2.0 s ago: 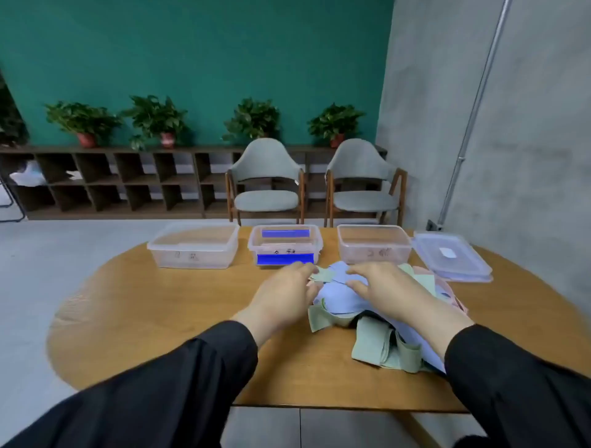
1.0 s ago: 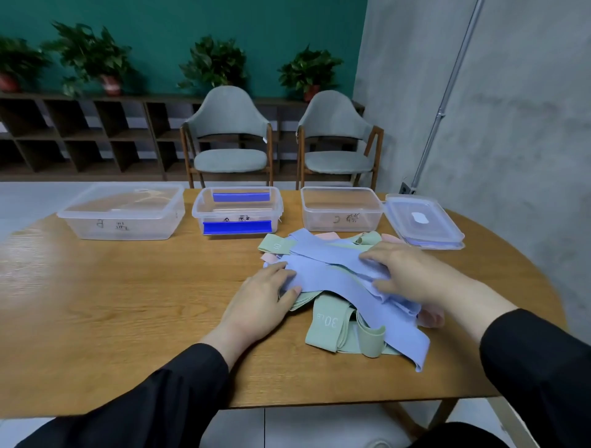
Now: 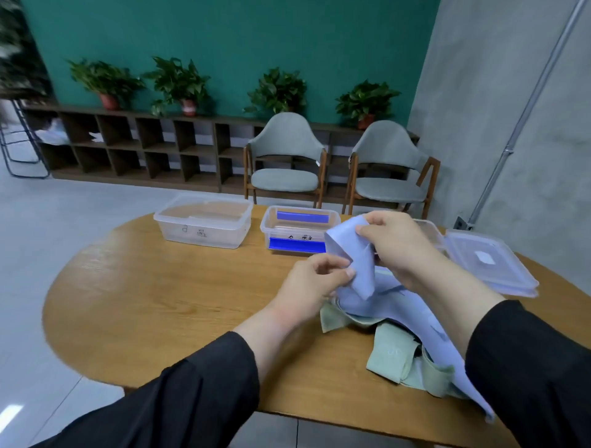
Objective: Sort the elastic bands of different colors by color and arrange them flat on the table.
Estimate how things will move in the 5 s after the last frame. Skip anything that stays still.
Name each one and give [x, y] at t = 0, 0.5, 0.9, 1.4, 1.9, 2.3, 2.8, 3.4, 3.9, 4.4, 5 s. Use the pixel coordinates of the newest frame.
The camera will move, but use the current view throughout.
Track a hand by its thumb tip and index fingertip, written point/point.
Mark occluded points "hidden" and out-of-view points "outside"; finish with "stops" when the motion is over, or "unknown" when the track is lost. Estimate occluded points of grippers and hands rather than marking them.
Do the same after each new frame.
blue elastic band: [356, 257] [289, 287] [248, 270] [234, 249] [242, 311] [238, 305] [238, 314] stops
blue elastic band: [416, 316] [416, 316] [416, 316] [416, 316] [416, 316] [416, 316] [410, 297] [366, 277] [334, 278] [234, 233] [235, 315]
left hand: [352, 271]/[348, 262] [254, 233]/[256, 236] [234, 208]/[233, 196] [215, 162]/[213, 147] [227, 278]/[233, 268] [233, 280]/[235, 263] [258, 295]/[255, 276] [308, 231]/[316, 230] [292, 215]/[308, 218] [231, 161]/[239, 168] [222, 268]/[221, 261]
right hand: [361, 231]/[350, 230] [298, 242]/[312, 254] [245, 240]/[240, 230] [236, 251]/[229, 248] [248, 304]/[258, 282] [243, 302]/[247, 284] [313, 287]/[331, 291] [342, 215]/[338, 218] [328, 229]/[331, 207] [254, 261]/[249, 266] [248, 304]/[258, 283]

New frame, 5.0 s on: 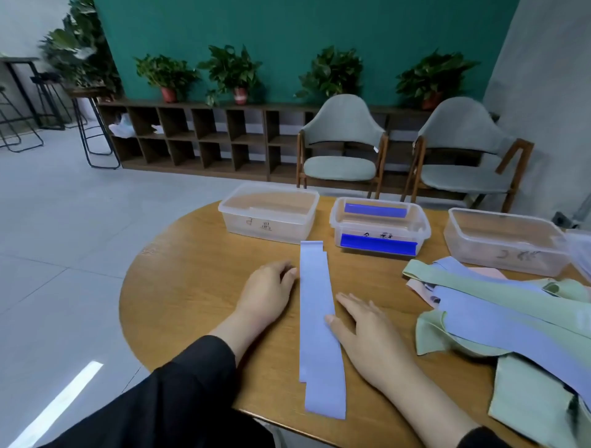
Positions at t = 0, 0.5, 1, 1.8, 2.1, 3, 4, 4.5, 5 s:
blue elastic band: [320, 331] [317, 328] [311, 331] [311, 321] stops
green elastic band: [443, 337] [443, 337] [443, 337] [443, 337] [446, 341] [535, 317] outside [561, 285] [582, 317]
left hand: [294, 267]/[290, 259] [306, 276]/[298, 256] [304, 274]/[298, 253] [353, 263]/[354, 260] [445, 336]/[441, 310] [469, 264]/[471, 274] [499, 163]/[525, 173] [441, 176]/[460, 182] [456, 195]/[477, 203]
right hand: [328, 313]/[335, 289] [314, 306]/[323, 281] [305, 300]/[309, 277] [413, 279]/[409, 278] [461, 347]/[460, 336] [524, 286]/[519, 295] [527, 250]/[531, 232] [523, 263]/[518, 243] [496, 272]/[528, 211]

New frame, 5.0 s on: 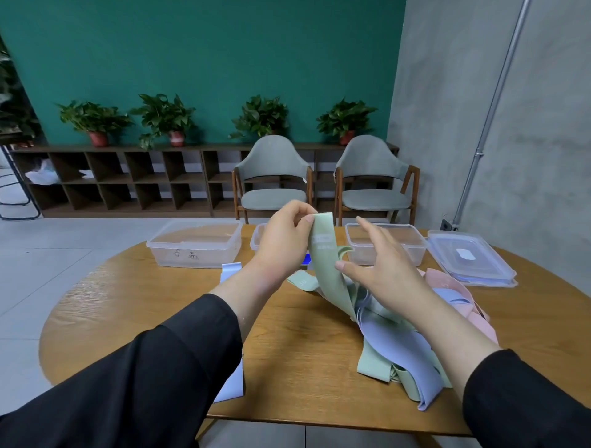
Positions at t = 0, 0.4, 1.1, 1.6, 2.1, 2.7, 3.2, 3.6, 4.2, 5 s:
green elastic band: [331, 270] [348, 229] [275, 251] [269, 316] [269, 315] [275, 313] stops
green elastic band: hidden hidden hidden hidden hidden [368, 351] [367, 353] [372, 313] [355, 249] [286, 286]
left hand: [307, 212]/[319, 216] [310, 147]/[323, 149] [259, 150]/[269, 139] [280, 298]/[279, 292] [277, 293]/[279, 286] [323, 303]/[325, 295] [356, 332]/[356, 327] [363, 295]/[363, 290] [331, 199]/[337, 203] [269, 203]/[281, 212]
right hand: [337, 261]/[356, 218] [351, 201]/[344, 198] [287, 285]/[279, 279] [296, 312]/[301, 309] [309, 300]/[299, 294] [357, 308]/[354, 302] [399, 371]/[376, 365] [368, 279]/[362, 273] [345, 242]/[343, 228] [288, 245]/[278, 218]

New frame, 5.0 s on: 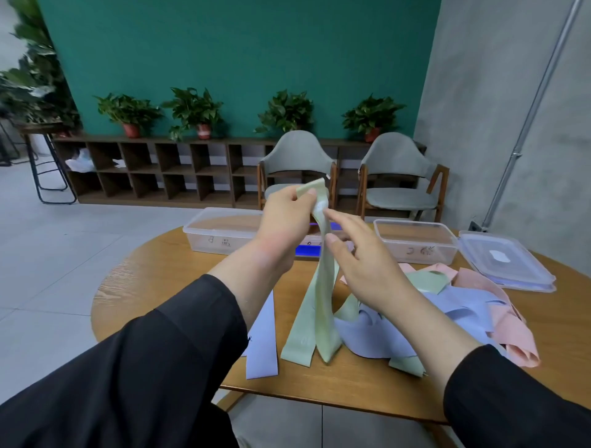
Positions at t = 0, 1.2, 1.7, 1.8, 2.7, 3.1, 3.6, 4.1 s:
green elastic band: [303, 323] [303, 323] [303, 323] [317, 250] [289, 298] [287, 298] hidden hidden
green elastic band: [325, 272] [306, 270] [307, 317] [307, 315] [308, 317] [305, 316] [299, 295] [299, 295]
green elastic band: hidden hidden hidden hidden [361, 267] [361, 267] [352, 278] [375, 282]
left hand: [311, 193]/[321, 202] [304, 184]/[309, 186] [306, 286]/[303, 282] [307, 287]/[304, 278] [293, 279]/[295, 273] [290, 278]/[293, 270] [346, 293]/[346, 278] [359, 313]/[353, 300]
right hand: [330, 233]/[320, 207] [310, 288]/[306, 285] [313, 293]/[317, 290] [317, 279]/[322, 277] [297, 278]/[311, 277] [304, 276]/[310, 282] [362, 279]/[364, 265] [404, 295]/[405, 301]

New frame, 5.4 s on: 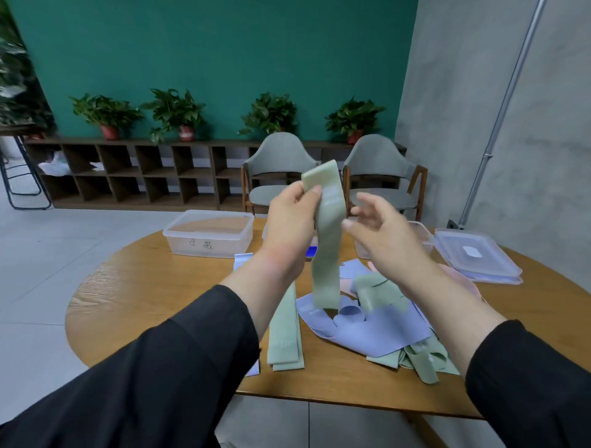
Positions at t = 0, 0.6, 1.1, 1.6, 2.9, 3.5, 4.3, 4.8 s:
green elastic band: [327, 236] [294, 241] [283, 305] [272, 306] [277, 319] stops
blue elastic band: [369, 333] [369, 333] [369, 333] [369, 333] [338, 309] [353, 291] [358, 306] [281, 231]
blue elastic band: hidden [436, 318] [436, 318] [436, 318] [436, 318] [461, 350] [365, 290] [284, 225]
left hand: [315, 191]/[328, 196] [276, 176]/[283, 181] [276, 279]/[273, 272] [282, 283]/[277, 272] [315, 267]/[315, 271] [323, 221]/[326, 227] [341, 219]/[353, 224] [266, 150]/[284, 151]
right hand: [346, 220]/[351, 198] [300, 271]/[298, 272] [298, 319]/[304, 322] [274, 308]/[282, 306] [363, 293]/[355, 290] [422, 278]/[408, 275] [345, 220]/[347, 212] [289, 255]/[287, 245]

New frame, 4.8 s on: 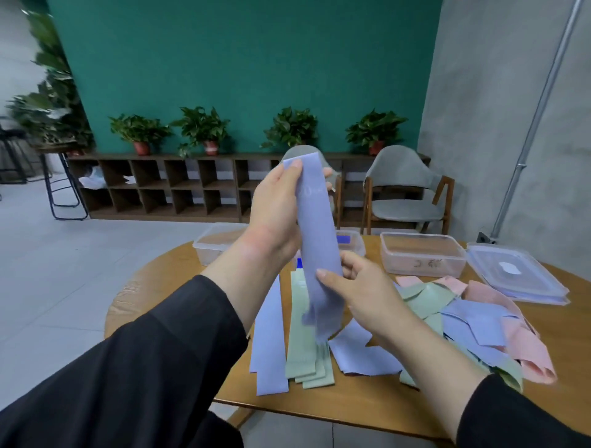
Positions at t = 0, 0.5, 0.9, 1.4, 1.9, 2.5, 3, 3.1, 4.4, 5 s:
blue elastic band: [318, 249] [263, 290] [271, 328] [264, 330] [264, 329] [261, 329] hidden hidden hidden hidden
blue elastic band: [319, 242] [262, 284] [267, 320] [261, 323] [262, 321] [260, 324] [262, 321] [262, 321] [262, 321] hidden
blue elastic band: [360, 353] [360, 353] [360, 353] [360, 353] [360, 353] [360, 353] [354, 347] [357, 349] [284, 254] [266, 312]
left hand: [298, 168]/[316, 168] [258, 210]/[263, 216] [248, 291]/[249, 284] [247, 290]/[257, 270] [256, 290]/[257, 273] [263, 277]/[266, 269] [350, 327]/[337, 335] [354, 332]/[342, 333] [273, 170]/[276, 174] [266, 291]/[265, 284]
right hand: [320, 271]/[317, 261] [263, 302]/[260, 291] [270, 307]/[284, 317] [259, 319]/[271, 321] [257, 321]/[270, 321] [309, 298]/[308, 296] [363, 353]/[364, 357] [362, 355]/[363, 356] [297, 307]/[293, 303] [254, 342]/[265, 332]

